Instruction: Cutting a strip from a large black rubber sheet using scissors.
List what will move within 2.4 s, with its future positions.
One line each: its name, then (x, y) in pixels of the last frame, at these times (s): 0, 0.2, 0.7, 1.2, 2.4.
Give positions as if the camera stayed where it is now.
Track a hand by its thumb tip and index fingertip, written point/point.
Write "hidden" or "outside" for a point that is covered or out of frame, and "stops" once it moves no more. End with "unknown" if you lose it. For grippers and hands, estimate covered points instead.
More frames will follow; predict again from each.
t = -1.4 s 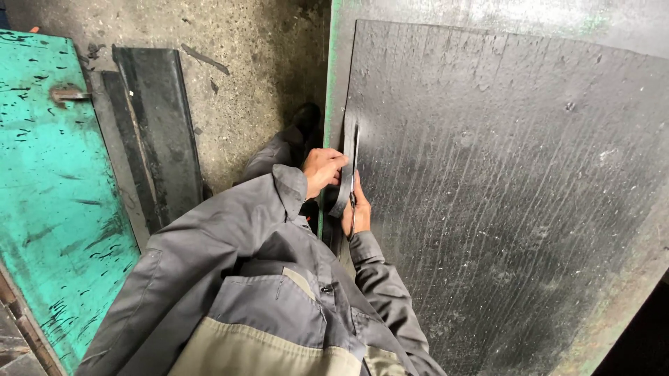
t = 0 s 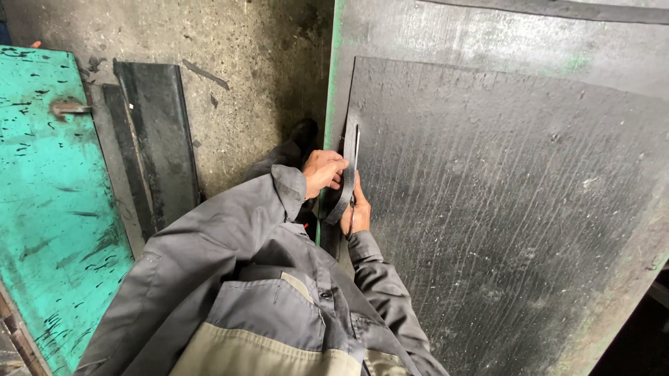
metal scissors: (354, 178) (355, 176) (362, 155) (361, 153) (363, 129)
narrow black rubber strip: (344, 194) (344, 194) (349, 184) (350, 173) (349, 152)
left hand: (346, 162)/(347, 164) (349, 154)/(348, 156) (351, 135)/(351, 137) (354, 108)/(355, 111) (360, 87)/(360, 96)
right hand: (339, 193)/(355, 170) (342, 193)/(355, 171) (354, 179)/(364, 149) (349, 170)/(360, 146) (359, 148)/(366, 120)

